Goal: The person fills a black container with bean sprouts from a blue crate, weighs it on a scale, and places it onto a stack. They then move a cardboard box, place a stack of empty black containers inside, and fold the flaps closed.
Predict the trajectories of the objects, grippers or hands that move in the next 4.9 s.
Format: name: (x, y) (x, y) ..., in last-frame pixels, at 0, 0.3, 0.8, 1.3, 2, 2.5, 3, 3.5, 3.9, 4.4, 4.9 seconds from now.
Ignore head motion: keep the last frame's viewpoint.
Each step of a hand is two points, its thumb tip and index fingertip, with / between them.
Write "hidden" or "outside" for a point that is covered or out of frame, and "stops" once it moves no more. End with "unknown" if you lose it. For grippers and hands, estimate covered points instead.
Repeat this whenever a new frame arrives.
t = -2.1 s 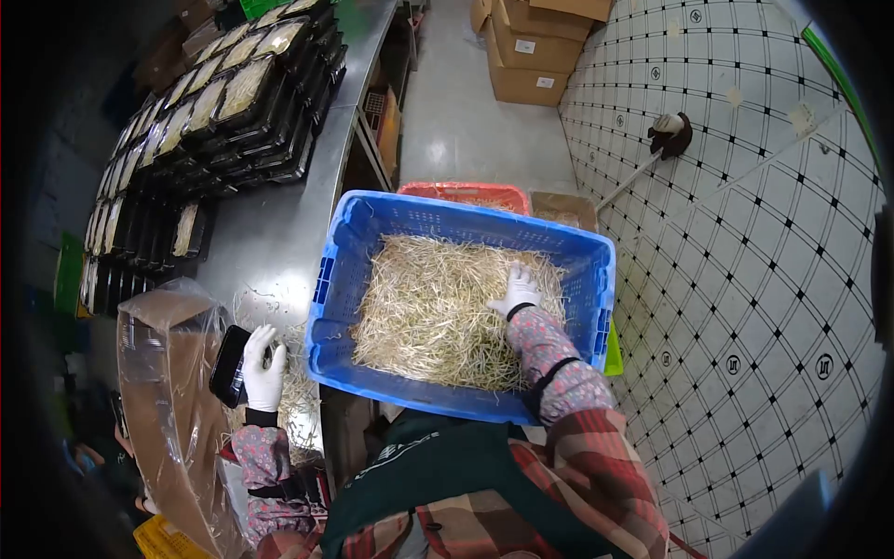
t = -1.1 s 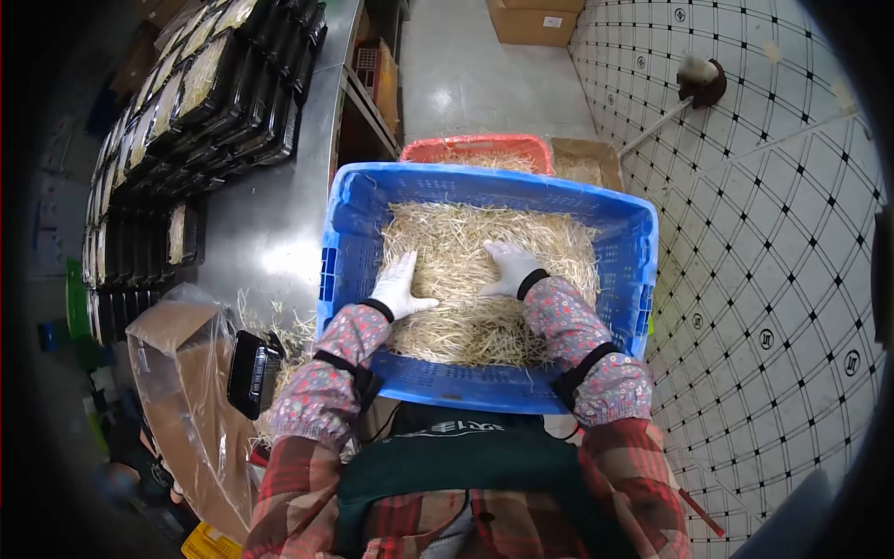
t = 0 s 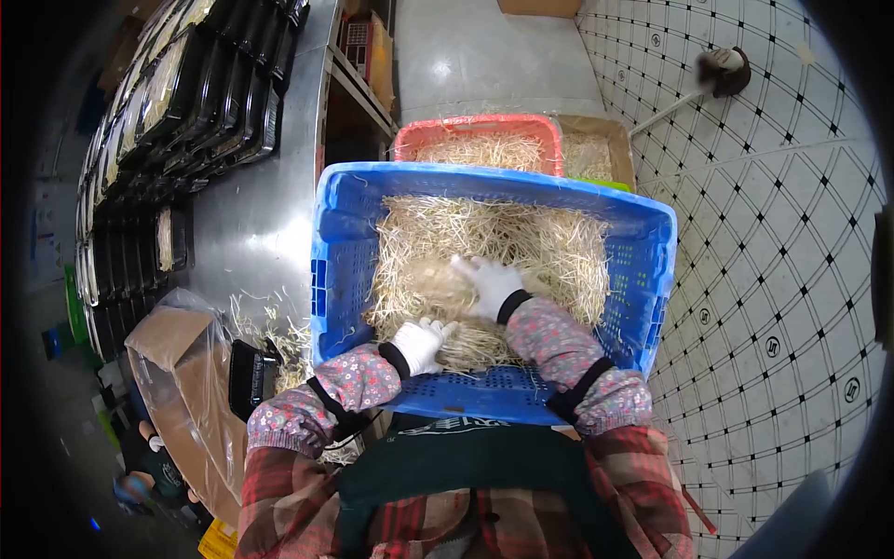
black plastic container: (251, 380) (251, 380) (251, 380) (251, 380) (251, 380) (251, 380) (251, 380) (250, 377) (232, 426) (262, 507) (289, 529)
handful of bean sprouts: (447, 296) (466, 310) (469, 311) (459, 318) (464, 324) (421, 315) (438, 299) (443, 294) (394, 317) (252, 500) (285, 532)
left hand: (443, 360)/(453, 322) (447, 329)/(447, 261) (437, 327)/(440, 307) (444, 334)/(448, 295) (444, 346)/(451, 307) (310, 365)/(302, 338) (226, 421)/(210, 418) (253, 402)/(252, 401) (225, 445)/(215, 446) (268, 503)/(247, 501) (294, 527)/(273, 529)
right hand: (468, 304)/(466, 257) (503, 333)/(491, 269) (530, 264)/(532, 248) (479, 335)/(468, 277) (493, 265)/(490, 241) (427, 333)/(436, 271) (448, 327)/(445, 255) (464, 323)/(464, 271) (430, 343)/(405, 272) (268, 491)/(244, 485) (307, 524)/(280, 520)

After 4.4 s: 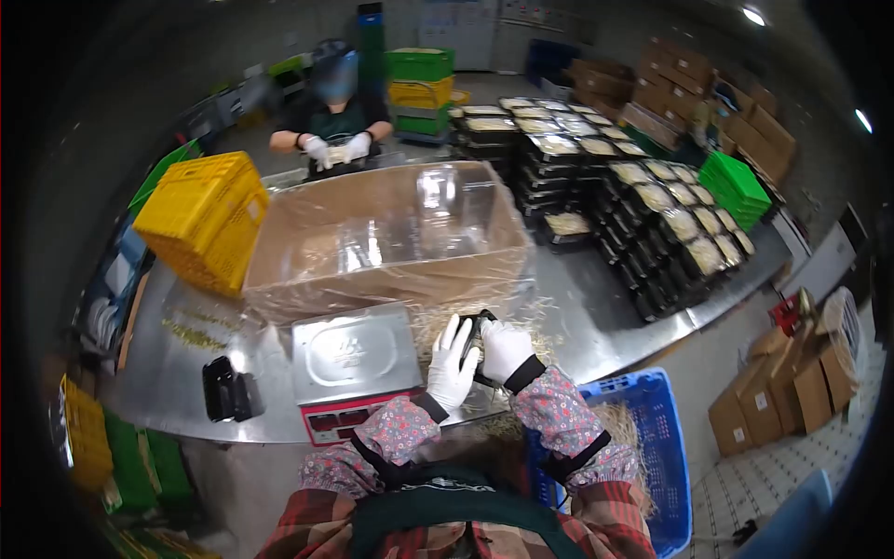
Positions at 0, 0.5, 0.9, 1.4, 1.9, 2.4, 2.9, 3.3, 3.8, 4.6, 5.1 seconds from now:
black plastic container: (476, 347) (351, 339) (356, 333) (357, 332) (354, 334) (354, 334) (357, 334) (358, 338) (347, 333) (356, 336) (364, 340)
handful of bean sprouts: (483, 335) (351, 335) (366, 332) (364, 329) (351, 335) (351, 335) (368, 330) (371, 333) (348, 333) (367, 331) (377, 335)
left hand: (476, 353)/(466, 323) (356, 347)/(343, 314) (358, 343)/(350, 318) (354, 342)/(346, 317) (298, 324)/(299, 308) (310, 329)/(304, 312) (376, 353)/(359, 318) (378, 347)/(359, 318) (315, 326)/(303, 309) (364, 336)/(358, 323) (369, 344)/(366, 324)
right hand: (483, 353)/(487, 326) (349, 361)/(342, 323) (403, 350)/(397, 318) (449, 299)/(449, 296) (481, 294)/(483, 292) (376, 331)/(368, 317) (405, 341)/(398, 318) (412, 310)/(414, 308) (458, 315)/(460, 293) (399, 294)/(401, 267) (461, 346)/(471, 320)

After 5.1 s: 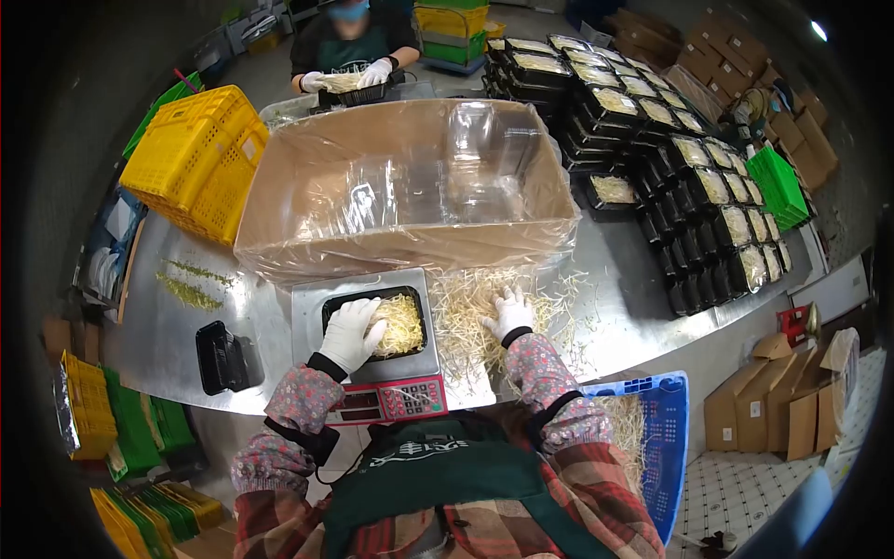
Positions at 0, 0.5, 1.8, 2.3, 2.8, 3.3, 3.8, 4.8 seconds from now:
black plastic container: (374, 324) (373, 327) (370, 326) (370, 326) (368, 326) (366, 326) (371, 322) (341, 318)
handful of bean sprouts: (391, 324) (376, 328) (362, 332) (362, 332) (362, 330) (371, 326) (366, 322) (357, 316)
left hand: (381, 328)/(377, 303) (351, 330)/(341, 303) (322, 330)/(297, 298) (354, 333)/(350, 306) (354, 328)/(351, 306) (338, 327)/(333, 300) (381, 328)/(375, 300) (356, 321)/(342, 291)
right hand: (484, 322)/(498, 292) (486, 299)/(498, 286) (383, 321)/(379, 306) (478, 285)/(476, 274) (368, 340)/(354, 316) (481, 301)/(480, 287) (358, 331)/(379, 284) (406, 362)/(399, 324)

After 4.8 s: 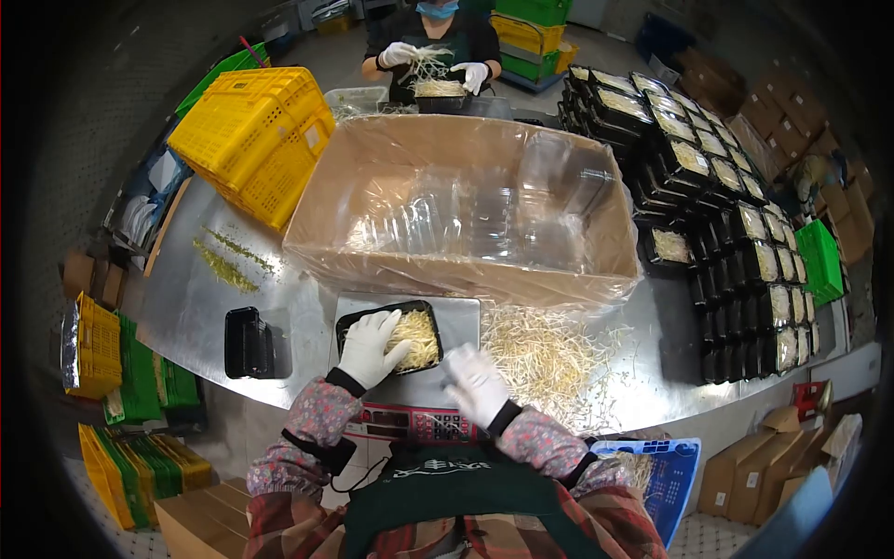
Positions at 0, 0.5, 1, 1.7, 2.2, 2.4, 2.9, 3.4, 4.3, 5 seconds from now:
black plastic container: (390, 340) (421, 342) (421, 342) (421, 342) (418, 339) (417, 339) (411, 347) (407, 348) (397, 339) (542, 348)
clear plastic lid: hidden hidden (502, 223) (435, 336) (416, 338) (416, 338) (409, 347) (405, 347) (397, 338) (542, 347)
handful of bean sprouts: (405, 340) (425, 342) (425, 342) (425, 342) (416, 342) (416, 342) (409, 350) (406, 349) (387, 345) (541, 348)
left hand: (406, 348)/(396, 314) (403, 341)/(392, 305) (280, 411)/(268, 396) (375, 349)/(368, 320) (365, 317)/(369, 314) (370, 321)/(372, 313) (369, 352)/(370, 354) (364, 349)/(357, 355) (411, 371)/(426, 376) (399, 336)/(387, 315)
right hand: (447, 394)/(448, 356) (530, 247)/(525, 235) (523, 223)/(532, 222) (497, 326)/(485, 312) (450, 310)/(450, 304) (448, 308)/(449, 309) (448, 363)/(460, 349) (436, 384)/(448, 365) (364, 330)/(367, 293) (570, 339)/(564, 328)

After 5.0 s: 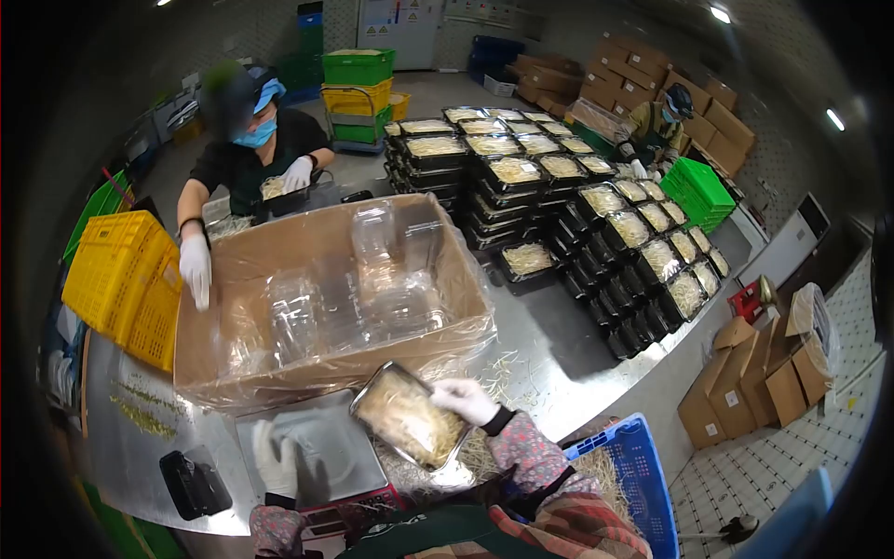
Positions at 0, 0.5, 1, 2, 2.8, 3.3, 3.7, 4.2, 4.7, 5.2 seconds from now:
black plastic container: (411, 415) (539, 245) stops
black plastic container: (187, 484) (187, 484) (187, 484) (186, 465) (205, 385) (424, 399) (466, 395) stops
clear plastic lid: (411, 414) (539, 243) stops
blue plastic crate: (615, 489) (615, 489) (606, 499) (588, 519) (596, 521) (579, 521) (579, 522) (580, 527) (591, 526) (579, 524)
handful of bean sprouts: (411, 415) (539, 244) stops
left hand: (291, 444)/(275, 429) (431, 443)/(428, 415) (267, 473)/(252, 460) (190, 476)/(184, 476) (232, 435)/(220, 425) (420, 453)/(424, 445) (463, 438)/(474, 424) (543, 482)/(566, 440) (543, 468)/(564, 433) (550, 469)/(569, 438)
right hand: (435, 397)/(427, 389) (548, 255)/(550, 255) (543, 278)/(537, 274) (509, 489)/(546, 464) (516, 485)/(555, 468) (483, 516)/(488, 503) (482, 513)/(492, 497) outside (637, 557)/(671, 558) (601, 526)/(620, 525)

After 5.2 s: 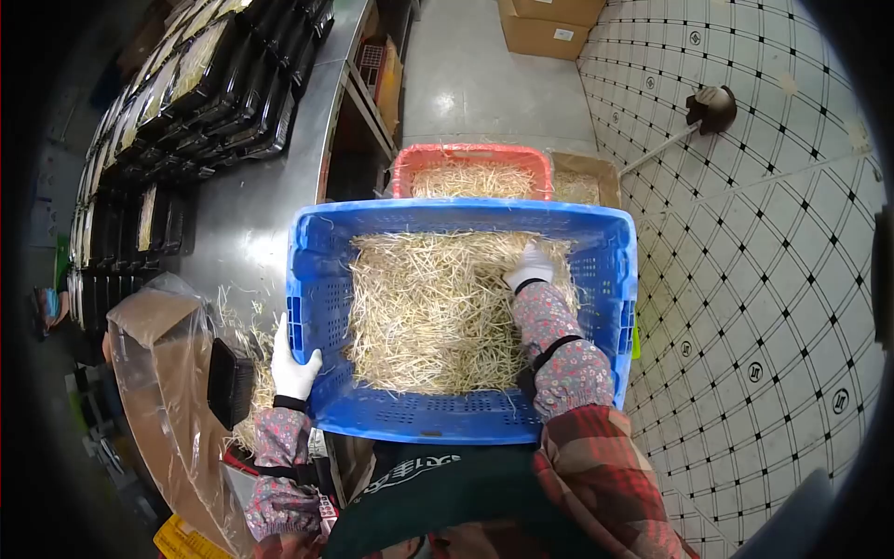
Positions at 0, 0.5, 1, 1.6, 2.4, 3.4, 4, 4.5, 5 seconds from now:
handful of bean sprouts: (506, 257) (415, 307) (431, 365) (421, 354) (424, 328) (422, 334) (403, 342) (405, 346) (401, 325)
left hand: (315, 353)/(284, 315) (373, 327)/(349, 279) (401, 381)/(409, 351) (408, 385)/(396, 326) (427, 377)/(438, 331) (392, 353)/(389, 322) (209, 412)/(187, 411) (226, 408)/(231, 408) (205, 432)/(198, 430)
right hand: (506, 275)/(535, 245) (456, 317)/(446, 256) (465, 375)/(459, 354) (450, 375)/(441, 317) (453, 339)/(438, 283) (457, 334)/(455, 288) (429, 364)/(423, 304) (432, 359)/(430, 320) (427, 348)/(410, 293)

